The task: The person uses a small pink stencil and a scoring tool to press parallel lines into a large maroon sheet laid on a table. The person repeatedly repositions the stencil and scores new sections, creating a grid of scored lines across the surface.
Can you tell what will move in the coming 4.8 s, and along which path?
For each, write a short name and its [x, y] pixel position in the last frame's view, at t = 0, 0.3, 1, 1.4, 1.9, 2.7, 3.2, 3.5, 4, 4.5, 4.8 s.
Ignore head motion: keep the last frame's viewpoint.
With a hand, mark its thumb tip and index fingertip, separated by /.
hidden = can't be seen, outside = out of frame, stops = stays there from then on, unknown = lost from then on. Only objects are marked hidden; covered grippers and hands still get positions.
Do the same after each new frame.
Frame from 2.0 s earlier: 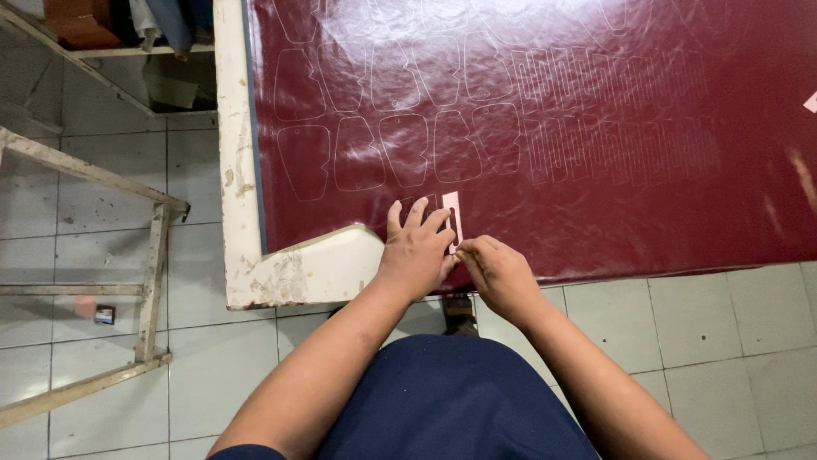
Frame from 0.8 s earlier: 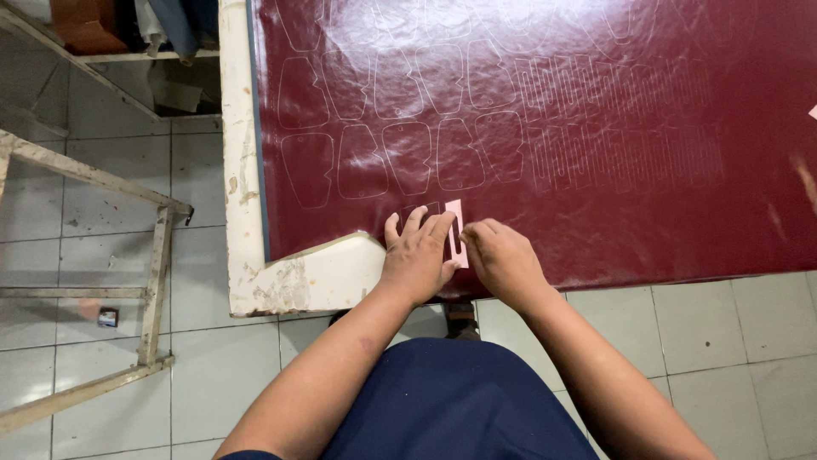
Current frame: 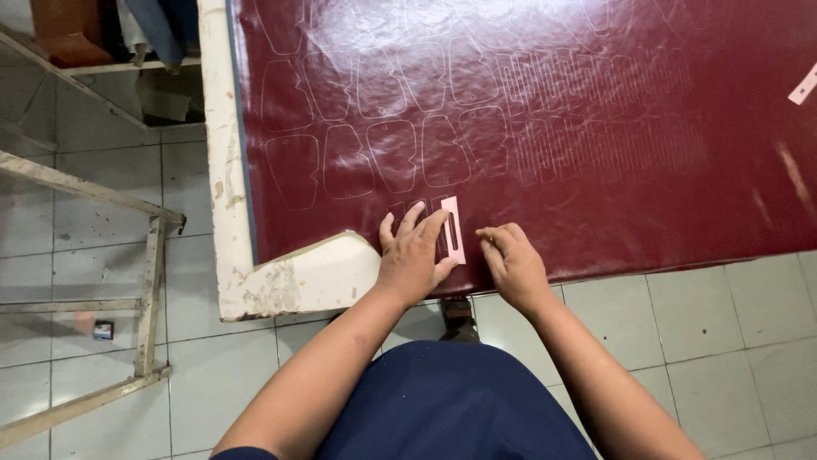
thin scoring tool: [481, 234] hidden hidden hidden hidden hidden hidden hidden hidden [493, 215] [468, 212]
left hand: [454, 263]/[444, 211] [464, 260]/[454, 211] [467, 259]/[454, 214] [465, 265]/[455, 214] [466, 257]/[462, 232] [465, 264]/[462, 230] [467, 259]/[462, 230] [467, 259]/[461, 223] [467, 263]/[464, 236] stops
right hand: [484, 242]/[480, 232] [478, 261]/[479, 235] [478, 261]/[476, 238] [478, 262]/[478, 237] [478, 262]/[476, 237] [478, 262]/[476, 237] [479, 262]/[475, 237] [479, 262]/[476, 237] [478, 263]/[476, 240] [499, 225]/[495, 218] [471, 218]/[473, 213]

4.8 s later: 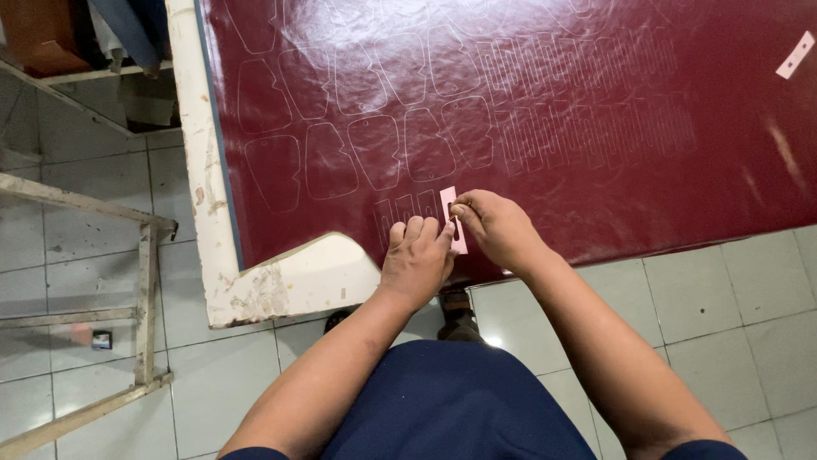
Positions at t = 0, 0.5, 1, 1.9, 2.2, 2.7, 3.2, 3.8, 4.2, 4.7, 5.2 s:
pink stencil with long slot: [453, 221] [453, 224] [453, 221] [453, 222] [453, 222] [451, 221] [452, 222] [452, 221] [453, 223] [453, 221] [474, 221]
thin scoring tool: [453, 204] [443, 194] [453, 181] [471, 254] [468, 255] [456, 252] [454, 214] [462, 233] [458, 207] [460, 212] [520, 214]
left hand: [453, 251]/[451, 224] [450, 253]/[448, 228] [449, 253]/[449, 230] [453, 255]/[450, 236] [451, 253]/[448, 240] [453, 264]/[447, 236] [455, 255]/[445, 204] [462, 252]/[444, 203] [458, 255]/[446, 204] [456, 254]/[442, 202] [476, 253]/[467, 208]
right hand: [456, 210]/[458, 205] [443, 197]/[446, 192] [454, 179]/[458, 176] [480, 255]/[481, 249] [476, 258]/[478, 250] [460, 256]/[464, 249] [457, 217]/[460, 212] [464, 237]/[468, 234] [458, 213]/[462, 207] [463, 215]/[464, 210] [531, 224]/[520, 215]

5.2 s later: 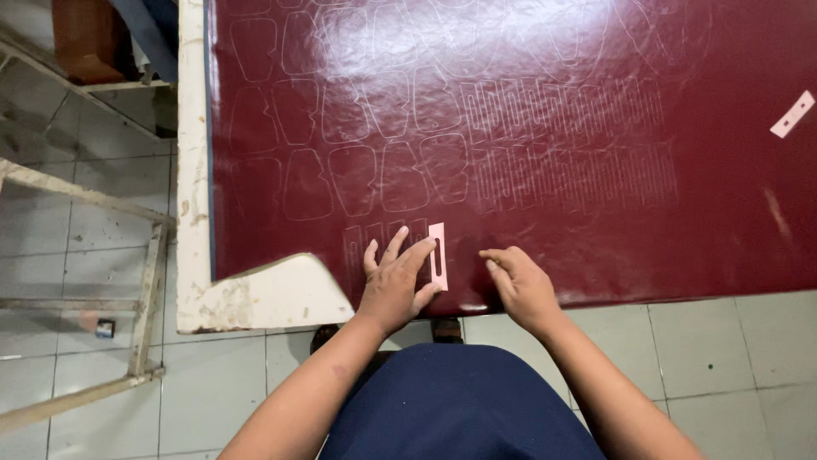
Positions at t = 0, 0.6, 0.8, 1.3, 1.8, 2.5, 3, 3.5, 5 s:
thin scoring tool: [484, 254] hidden hidden hidden hidden hidden hidden [455, 221] [445, 213]
left hand: [437, 289]/[432, 243] [451, 279]/[438, 232] [448, 278]/[437, 232] [447, 280]/[436, 232] [443, 281]/[439, 235] [440, 283]/[435, 233] [445, 282]/[445, 253] stops
right hand: [493, 266]/[485, 255] [463, 275]/[453, 242] [461, 277]/[453, 244] [460, 277]/[452, 244] [458, 277]/[452, 243] [459, 277]/[451, 243] [459, 278]/[453, 244] [456, 226]/[458, 219] [448, 215]/[449, 209]

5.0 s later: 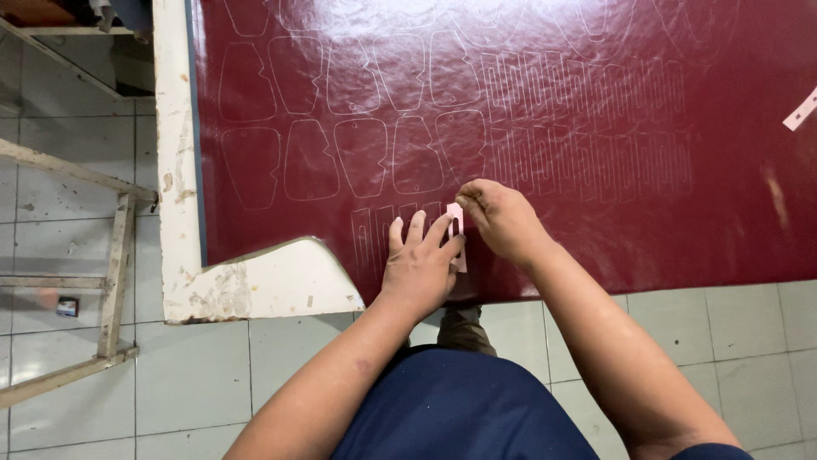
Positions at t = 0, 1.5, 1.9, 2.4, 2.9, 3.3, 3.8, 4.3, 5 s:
pink stencil with long slot: [457, 236] [457, 237] [458, 236] [457, 237] [458, 237] [458, 237] [458, 238] [480, 239] [478, 238]
thin scoring tool: [458, 199] [463, 276] [462, 253] [464, 230] [466, 250] [460, 217] [500, 234] hidden hidden
left hand: [451, 270]/[460, 240] [456, 291]/[451, 253] [454, 268]/[453, 248] [458, 266]/[449, 214] [456, 267]/[449, 214] [454, 267]/[449, 214] [459, 269]/[452, 218] [476, 268]/[472, 221] [473, 270]/[469, 219]
right hand: [462, 201]/[462, 195] [469, 280]/[467, 271] [464, 261]/[464, 252] [472, 235]/[474, 228] [470, 257]/[470, 250] [465, 224]/[466, 218] [503, 233]/[497, 232] [487, 275]/[488, 243] [488, 273]/[486, 242]

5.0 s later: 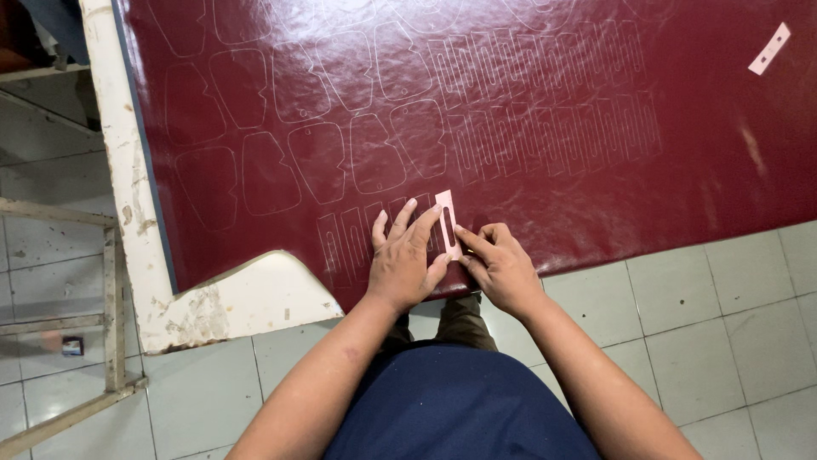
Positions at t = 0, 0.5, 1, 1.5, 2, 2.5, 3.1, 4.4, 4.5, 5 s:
thin scoring tool: hidden hidden hidden [454, 204] [439, 194] [453, 183] [467, 255] [449, 215] [455, 215] [459, 241]
left hand: [447, 259]/[436, 208] [448, 260]/[435, 208] [446, 260]/[443, 226] [447, 254]/[445, 224] [445, 255]/[443, 225] [446, 256]/[447, 231] [449, 258]/[447, 228] [449, 254]/[441, 204] stops
right hand: [463, 260]/[457, 229] [464, 260]/[458, 229] [462, 260]/[456, 229] [456, 208]/[458, 199] [443, 199]/[444, 192] [455, 182]/[459, 176] [475, 259]/[477, 252] [454, 223]/[456, 215] [460, 218]/[463, 211] [463, 247]/[464, 240]

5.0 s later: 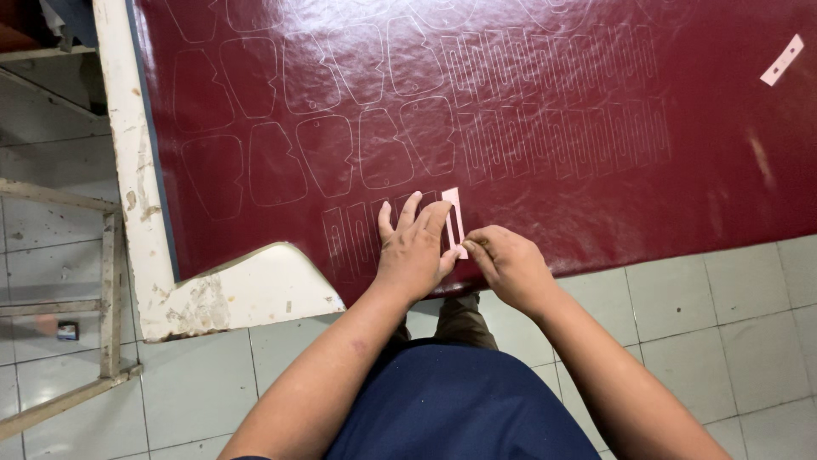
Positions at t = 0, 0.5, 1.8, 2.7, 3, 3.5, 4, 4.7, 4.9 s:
pink stencil with long slot: [454, 224] [455, 224] [482, 221] stops
thin scoring tool: [465, 240] [455, 203] hidden hidden hidden hidden hidden hidden hidden
left hand: [459, 253]/[448, 205] [455, 254]/[447, 201] [478, 256]/[471, 205] [465, 249]/[469, 203] [457, 245]/[468, 205] [461, 247]/[469, 208] [475, 254]/[470, 207] stops
right hand: [468, 247]/[470, 240] [459, 207]/[462, 200] [494, 259]/[487, 218] stops

